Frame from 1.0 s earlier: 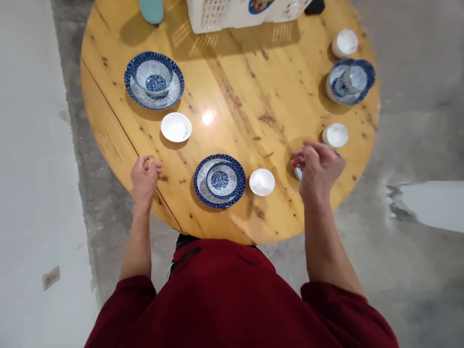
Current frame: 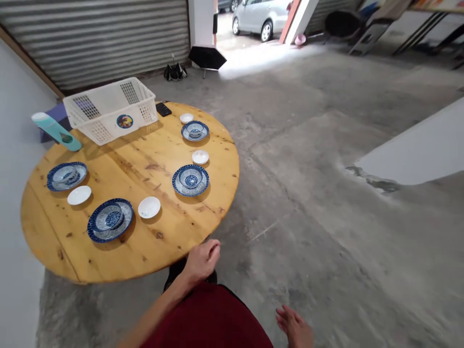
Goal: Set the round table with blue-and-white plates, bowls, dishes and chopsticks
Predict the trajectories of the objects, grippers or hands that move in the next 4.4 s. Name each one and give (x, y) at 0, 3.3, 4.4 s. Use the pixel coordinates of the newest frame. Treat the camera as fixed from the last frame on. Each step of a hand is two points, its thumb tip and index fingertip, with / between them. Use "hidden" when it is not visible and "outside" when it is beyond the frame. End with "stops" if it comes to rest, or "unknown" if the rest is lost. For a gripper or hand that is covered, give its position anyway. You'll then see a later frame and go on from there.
left hand: (215, 247)/(219, 249) (221, 90)/(222, 94) (198, 104)/(197, 110)
right hand: (282, 303)/(282, 305) (241, 92)/(243, 94) (136, 69)/(132, 74)

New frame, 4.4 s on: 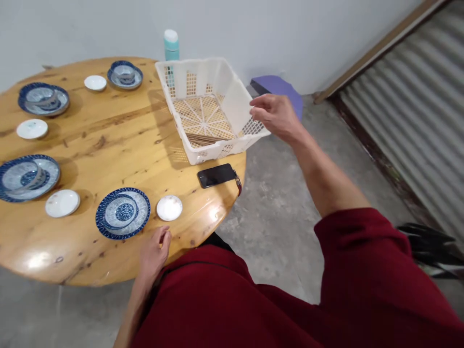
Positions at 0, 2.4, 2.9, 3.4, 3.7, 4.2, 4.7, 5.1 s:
bundle of wooden chopsticks: (205, 139) (204, 201) (207, 198) (210, 199) (209, 198) (179, 219) (173, 235) (174, 235)
pair of wooden chopsticks: hidden hidden hidden hidden hidden (226, 170) (171, 210) (172, 211)
left hand: (169, 234)/(171, 230) (219, 196)/(214, 204) (221, 196)/(217, 205) (219, 203)/(219, 206) (224, 198)/(223, 201) (193, 206)/(197, 202) (179, 234)/(181, 243) (181, 236)/(184, 244)
right hand: (249, 111)/(247, 107) (193, 211)/(195, 208) (222, 193)/(211, 189) (217, 198)/(209, 201) (216, 193)/(211, 197) (232, 146)/(225, 149) (165, 181)/(168, 182) (166, 186)/(168, 186)

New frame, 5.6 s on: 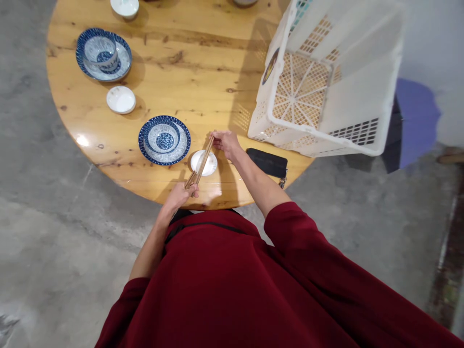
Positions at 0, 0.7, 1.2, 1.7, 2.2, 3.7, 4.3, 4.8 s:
bundle of wooden chopsticks: (190, 182) (173, 182) (159, 187) (182, 216) (186, 224) (158, 194) (160, 189) (164, 193)
left hand: (199, 186)/(197, 193) (181, 181)/(183, 190) (173, 174)/(178, 183) (190, 186)/(203, 191) (216, 233)/(215, 224) (170, 206)/(181, 197) (173, 203)/(186, 195) (177, 208)/(189, 195)
right hand: (211, 134)/(212, 135) (224, 134)/(224, 139) (226, 195)/(222, 195) (194, 218)/(188, 213) (186, 233)/(185, 231) (164, 200)/(165, 196) (166, 193)/(168, 193) (170, 196)/(171, 198)

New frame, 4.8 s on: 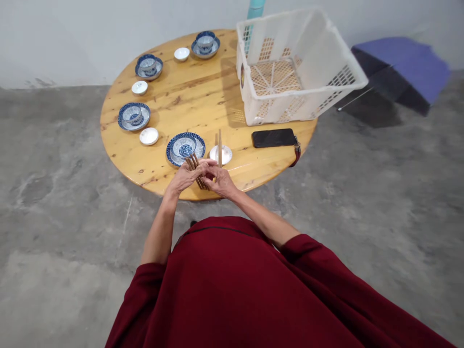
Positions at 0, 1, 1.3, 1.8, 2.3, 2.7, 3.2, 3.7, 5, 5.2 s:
bundle of wooden chopsticks: (197, 171) (198, 173) (201, 172) (200, 173) (198, 175) (198, 173) (194, 174) (194, 177) (175, 196) (176, 235)
pair of wooden chopsticks: hidden hidden hidden hidden hidden hidden hidden hidden (202, 175) (183, 202)
left hand: (210, 164)/(216, 166) (212, 163)/(218, 162) (216, 165)/(222, 162) (215, 166)/(222, 166) (208, 168)/(216, 168) (207, 167)/(217, 168) (206, 166)/(215, 167) (212, 166)/(210, 170) (186, 192)/(190, 195) (180, 227)/(189, 238)
right hand: (203, 178)/(203, 180) (209, 175)/(208, 176) (210, 174)/(208, 175) (210, 175)/(211, 178) (205, 177)/(204, 179) (202, 178)/(200, 178) (216, 164)/(215, 169) (191, 162)/(187, 164) (213, 131)/(216, 135) (178, 169)/(181, 173)

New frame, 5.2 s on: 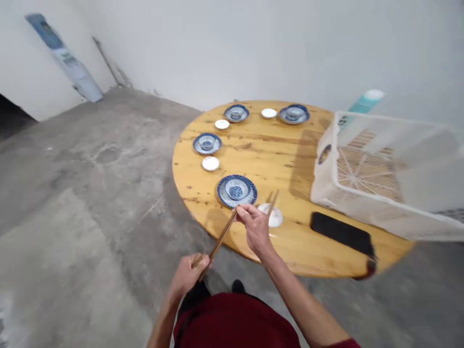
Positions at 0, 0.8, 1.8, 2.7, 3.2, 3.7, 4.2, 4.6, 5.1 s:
bundle of wooden chopsticks: (197, 262) (151, 229) (182, 169) (182, 165) (189, 155) (164, 150) (141, 135) (137, 135) (156, 124)
pair of wooden chopsticks: (221, 237) (191, 204) (212, 162) stops
left hand: (205, 257)/(206, 272) (169, 217)/(168, 228) (196, 164)/(193, 170) (196, 162)/(193, 168) (193, 156)/(190, 163) (173, 144)/(176, 153) (148, 129)/(152, 139) (146, 131)/(151, 137) (165, 122)/(167, 128)
right hand: (235, 207)/(235, 211) (208, 179)/(211, 182) (230, 152)/(229, 152) (233, 154)/(232, 153) (240, 154)/(238, 155) (204, 143)/(204, 148) (143, 121)/(144, 123) (151, 129)/(152, 131) (206, 151)/(208, 154)

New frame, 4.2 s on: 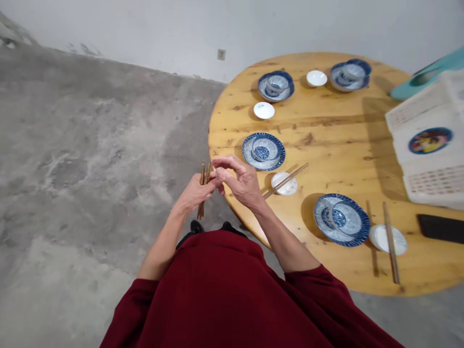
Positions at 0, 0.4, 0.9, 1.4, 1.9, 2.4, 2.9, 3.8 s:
bundle of wooden chopsticks: (203, 189) (183, 185) (195, 144) (205, 122) (210, 107) (210, 99) (215, 94) (217, 95)
left hand: (227, 178)/(224, 188) (204, 174)/(206, 178) (212, 138)/(213, 145) (221, 119)/(221, 127) (226, 104)/(226, 115) (227, 99)/(227, 109) (231, 93)/(231, 103) (234, 94)/(234, 104)
right hand: (219, 170)/(214, 167) (217, 169)/(211, 169) (294, 172)/(290, 173) (287, 172)/(284, 177) stops

